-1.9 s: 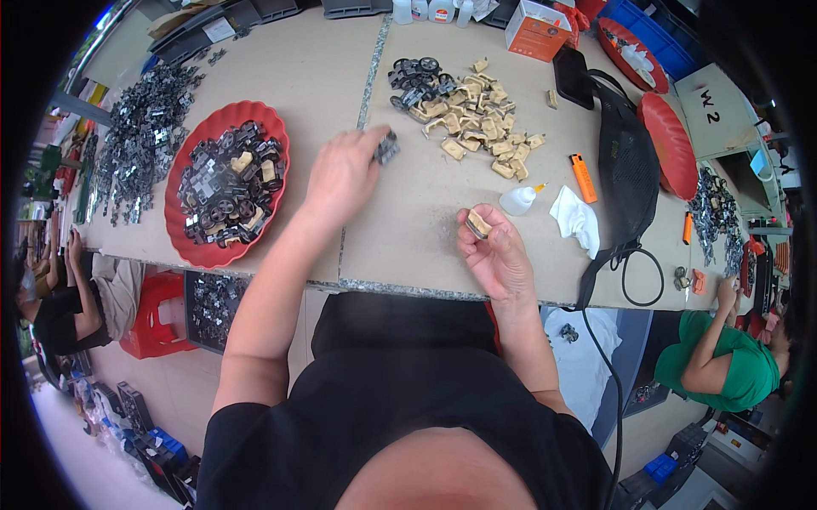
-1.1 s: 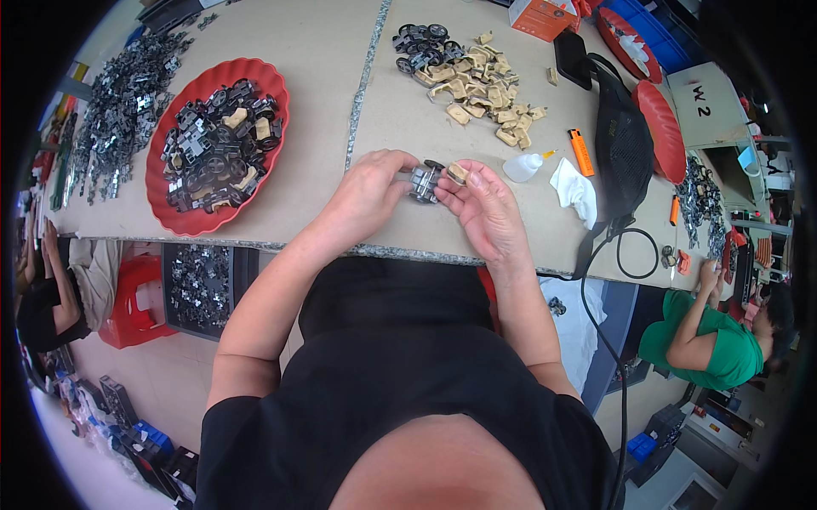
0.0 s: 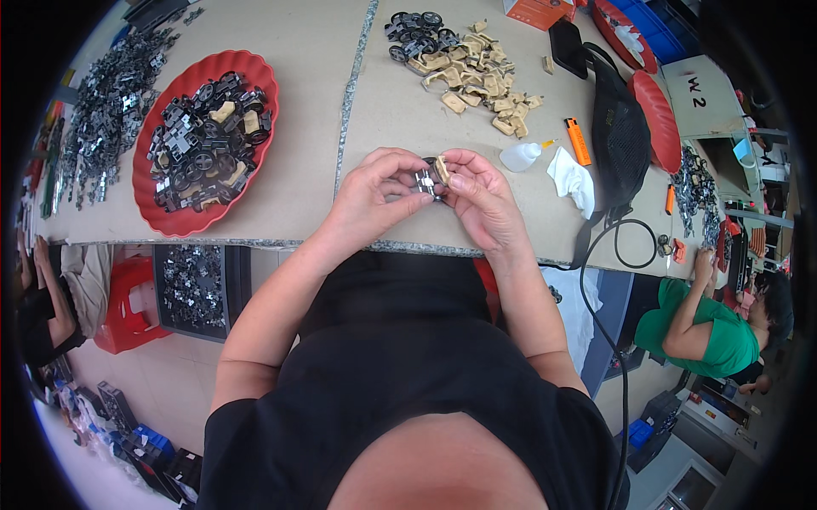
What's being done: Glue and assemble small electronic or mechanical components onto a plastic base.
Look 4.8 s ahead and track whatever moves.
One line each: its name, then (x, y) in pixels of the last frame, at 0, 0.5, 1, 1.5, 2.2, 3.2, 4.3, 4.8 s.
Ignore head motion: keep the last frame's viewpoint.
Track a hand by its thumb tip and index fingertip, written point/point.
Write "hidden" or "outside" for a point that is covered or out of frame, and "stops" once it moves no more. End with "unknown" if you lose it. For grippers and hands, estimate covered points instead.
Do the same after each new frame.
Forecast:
gray toy car chassis with black wheels: (428, 180) (421, 176) (419, 178) (413, 178) (412, 173) (410, 183) (406, 177) (404, 172)
tan plastic toy car seat: (440, 171) (434, 172) (428, 177) (420, 174) (417, 172) (413, 180) (411, 177) (411, 171)
left hand: (422, 198)/(427, 168) (417, 192)/(419, 158) (416, 194)/(419, 162) (405, 193)/(410, 163) (401, 190)/(409, 159) (403, 200)/(406, 168) (401, 189)/(396, 163) (399, 187)/(396, 159)
right hand: (454, 179)/(447, 156) (449, 187)/(444, 155) (439, 185)/(434, 160) (429, 189)/(428, 161) (426, 185)/(426, 158) (425, 187)/(421, 163) (408, 199)/(405, 166) (412, 192)/(410, 164)

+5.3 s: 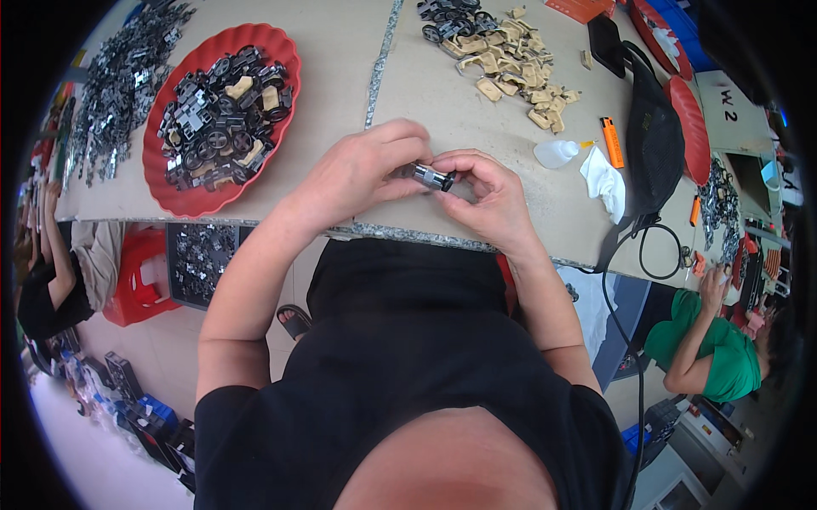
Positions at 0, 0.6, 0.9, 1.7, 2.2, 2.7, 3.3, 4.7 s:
gray toy car chassis with black wheels: (431, 177) (424, 178) (425, 182) (434, 153) (437, 149) stops
left hand: (419, 185)/(423, 162) (415, 192)/(418, 169) (416, 192)/(417, 170) (408, 184)/(427, 171) (432, 170)/(427, 133) (429, 173)/(426, 136) (430, 169)/(422, 129) (434, 161)/(430, 140)
right hand: (440, 194)/(437, 166) (438, 194)/(437, 173) (440, 194)/(437, 173) (440, 169)/(439, 145) (442, 170)/(442, 134) (438, 174)/(437, 140) (439, 165)/(441, 135) (444, 159)/(442, 124)

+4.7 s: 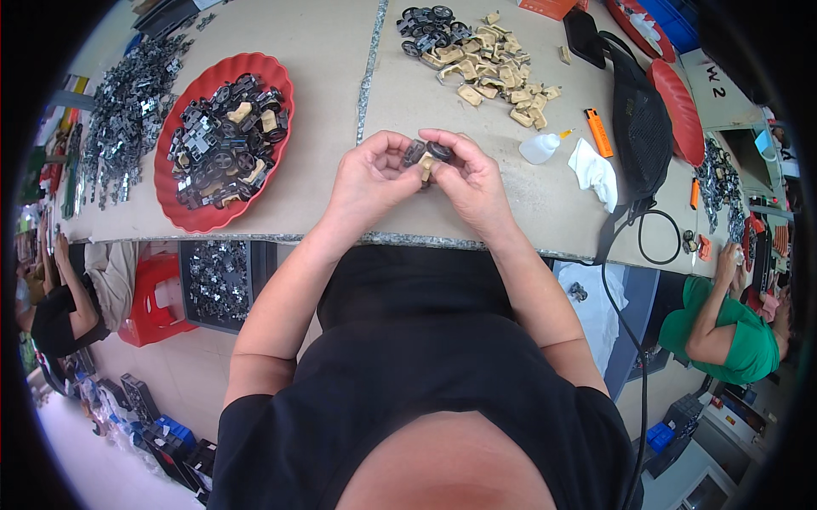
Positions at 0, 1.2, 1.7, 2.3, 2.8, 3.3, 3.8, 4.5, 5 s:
gray toy car chassis with black wheels: (423, 152) (264, 119) (173, 183) stops
tan plastic toy car seat: (426, 166) (270, 128) (163, 190) stops
white glue bottle with yellow tip: (540, 148) (540, 148) (540, 148) (539, 147) (515, 148) (500, 161) (494, 166) stops
tan plastic toy car seat: hidden hidden hidden (439, 116) (425, 151) stops
left hand: (422, 167)/(418, 147) (274, 131)/(251, 120) (380, 79)/(368, 60) (444, 123)/(439, 109) (418, 158)/(424, 139) stops
right hand: (432, 165)/(427, 132) (428, 168)/(431, 133) (449, 164)/(457, 139) (527, 158)/(549, 143) (527, 153)/(516, 132) (497, 158)/(500, 144) (482, 166)/(494, 153) stops

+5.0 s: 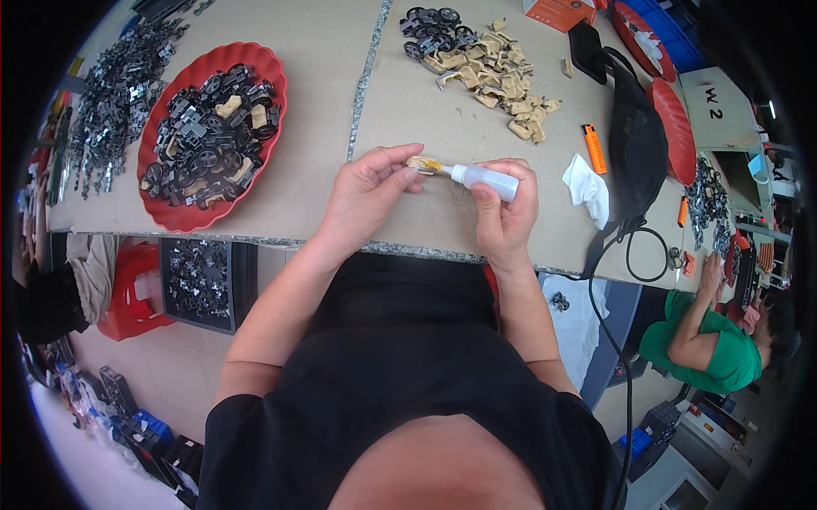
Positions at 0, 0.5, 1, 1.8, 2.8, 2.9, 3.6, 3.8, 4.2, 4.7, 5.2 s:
white glue bottle with yellow tip: (488, 181) (491, 180) (512, 173) (525, 160) stops
tan plastic toy car seat: (423, 164) (419, 163) (417, 160) (468, 166) (507, 187) (504, 187) (486, 179) (454, 172) (451, 169) (450, 173) (436, 183)
gray toy car chassis with black wheels: (414, 50) (414, 50) (414, 50) (414, 50) (406, 59) (396, 65) (396, 136) (415, 164) (421, 178) (422, 178) (419, 184)
left hand: (413, 170)/(422, 147) (412, 170)/(419, 147) (410, 168)/(417, 147) (454, 167)/(465, 151) (404, 72)/(405, 59) (400, 81)/(402, 69) (390, 131)/(383, 115) (411, 168)/(408, 149) (416, 191)/(412, 165) (420, 200)/(413, 166) (410, 191)/(406, 164)
right hand: (473, 183)/(490, 168) (473, 182)/(493, 168) (503, 171)/(513, 161) (511, 164)/(532, 148) (526, 192)/(494, 166) (524, 192)/(493, 167) (503, 187)/(478, 167) (474, 173)/(448, 158) (472, 171)/(443, 155) (469, 178)/(445, 159) (454, 191)/(437, 163)

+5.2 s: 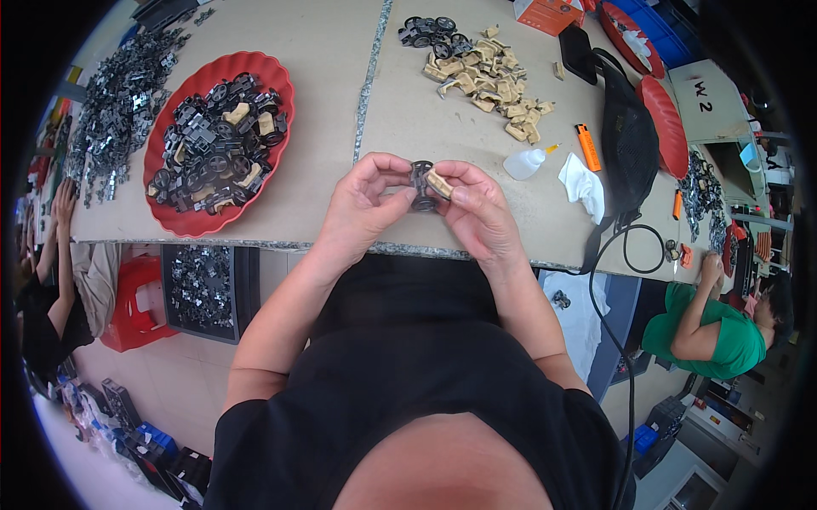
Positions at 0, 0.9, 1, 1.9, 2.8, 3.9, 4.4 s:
tan plastic toy car seat: (439, 185) (432, 177) (431, 178) (426, 184) (425, 186) (413, 208) (414, 201)
gray toy car chassis with black wheels: (423, 186) (417, 181) (416, 181) (416, 181) (418, 184) (414, 213) (414, 206)
left hand: (415, 193)/(409, 168) (415, 199)/(411, 164) (413, 199)/(410, 165) (407, 195)/(408, 165) (407, 198)/(410, 171) (401, 225)/(407, 198) (404, 220)/(408, 197)
right hand: (457, 191)/(439, 166) (449, 186)/(440, 175) (446, 188)/(437, 177) (439, 194)/(433, 165) (436, 196)/(431, 173) (425, 232)/(420, 208) (425, 224)/(424, 204)

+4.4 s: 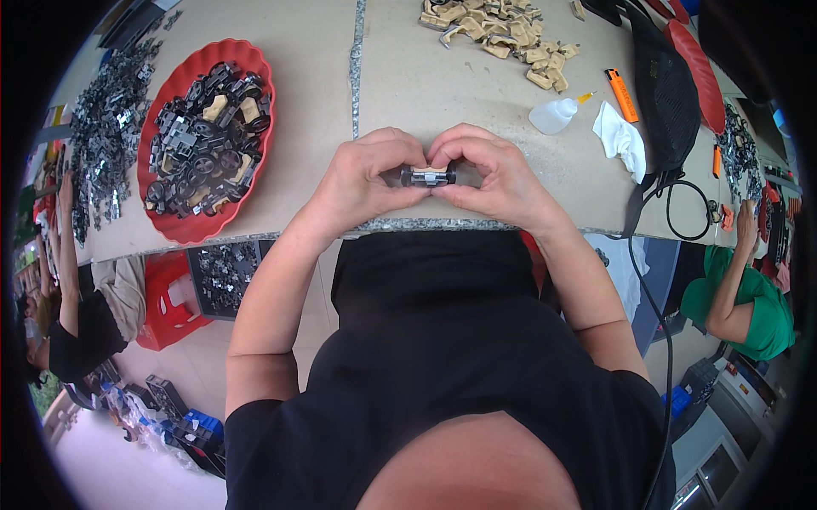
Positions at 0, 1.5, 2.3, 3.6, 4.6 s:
tan plastic toy car seat: (429, 170) (428, 150) (464, 151) (429, 145) (438, 140)
gray toy car chassis with black wheels: (428, 177) (423, 139) (447, 149) (423, 135) (430, 132)
left hand: (421, 192)/(422, 166) (431, 164)/(420, 124) (453, 169)/(448, 130) (428, 150)/(416, 117) (437, 153)/(421, 118)
right hand: (445, 195)/(441, 173) (441, 164)/(435, 122) (465, 161)/(466, 120) (443, 146)/(433, 109) (447, 146)/(445, 99)

